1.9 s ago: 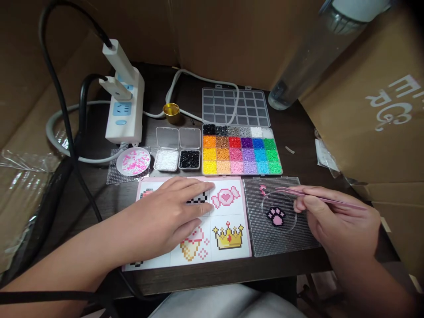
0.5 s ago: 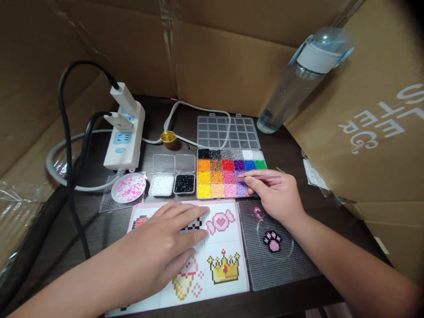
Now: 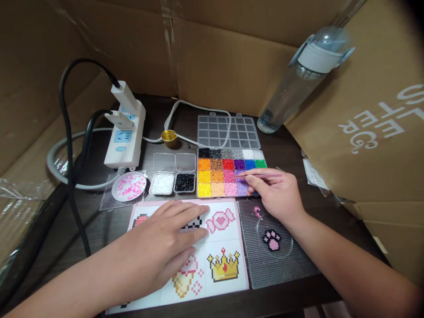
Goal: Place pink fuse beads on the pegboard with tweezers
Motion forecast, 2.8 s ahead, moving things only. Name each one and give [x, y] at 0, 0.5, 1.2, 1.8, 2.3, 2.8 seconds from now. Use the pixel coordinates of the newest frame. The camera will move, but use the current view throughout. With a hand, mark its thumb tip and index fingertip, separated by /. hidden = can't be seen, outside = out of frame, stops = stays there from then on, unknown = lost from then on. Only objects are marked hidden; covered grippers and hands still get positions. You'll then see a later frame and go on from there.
pink tweezers: [260, 176] [259, 177] [262, 176] [305, 221] [299, 222] [299, 222]
right hand: [243, 175]/[239, 176] [240, 176]/[238, 177] [243, 173]/[240, 176] [285, 215]/[280, 220] [283, 218]/[275, 217] [284, 218]/[277, 225]

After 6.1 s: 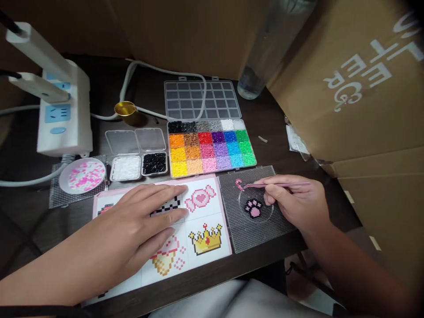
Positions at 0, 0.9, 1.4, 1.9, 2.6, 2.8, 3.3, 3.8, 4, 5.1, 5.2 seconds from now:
pink tweezers: [278, 185] [283, 186] [296, 167] [245, 146] [240, 148] [240, 149] [245, 146] [275, 180] [283, 189] [276, 191] [276, 191]
right hand: [262, 183]/[254, 183] [267, 183]/[264, 184] [277, 161]/[271, 164] [225, 149]/[221, 151] [221, 150]/[219, 152] [220, 150]/[219, 153] [222, 146]/[222, 151] unknown

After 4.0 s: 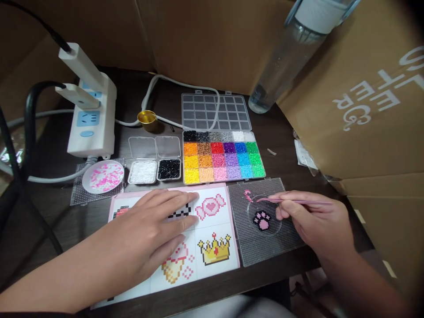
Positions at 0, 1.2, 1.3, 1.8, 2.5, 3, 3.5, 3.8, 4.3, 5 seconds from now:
pink tweezers: [295, 202] [287, 204] [288, 205] [287, 204] [287, 205] [289, 204] [313, 192] [329, 142] [281, 169] [283, 160]
right hand: [276, 197]/[272, 202] [273, 201]/[266, 202] [273, 201]/[266, 202] [272, 200]/[266, 201] [272, 201]/[265, 206] [272, 200]/[268, 206] [293, 186]/[286, 185] [314, 137]/[300, 145] [266, 163]/[260, 169] [270, 156]/[266, 159]

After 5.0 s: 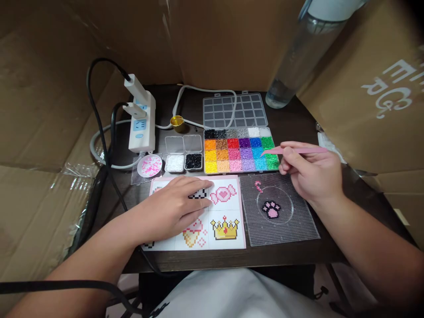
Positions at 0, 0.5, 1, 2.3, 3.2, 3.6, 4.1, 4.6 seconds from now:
pink tweezers: [295, 151] [312, 140] [306, 143] [292, 147] [264, 152] [260, 154] [263, 153] [277, 148]
right hand: [281, 147]/[278, 151] [303, 132]/[303, 135] [299, 137]/[295, 139] [280, 143]/[276, 149] [246, 152]/[243, 153] [245, 155]/[240, 154] [247, 154]/[243, 154] [264, 145]/[266, 147]

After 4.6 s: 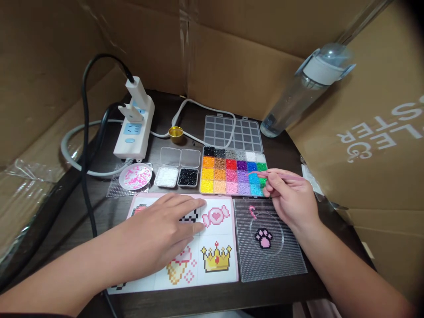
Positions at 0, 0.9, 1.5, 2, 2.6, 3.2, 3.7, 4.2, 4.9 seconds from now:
pink tweezers: [276, 176] [283, 179] [311, 191] [302, 207] [292, 223] [293, 224] [294, 224] [298, 224] [266, 175]
right hand: [266, 172]/[264, 173] [274, 174]/[272, 181] [295, 184]/[294, 186] unknown

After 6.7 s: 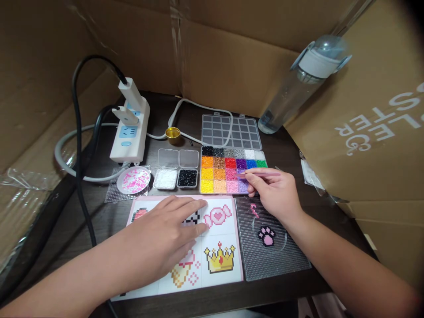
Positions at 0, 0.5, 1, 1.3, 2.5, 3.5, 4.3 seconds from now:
pink tweezers: [260, 175] [288, 174] [292, 199] [295, 214] [297, 214] [260, 175] [259, 176]
right hand: [240, 173]/[240, 175] [270, 169]/[267, 174] unknown

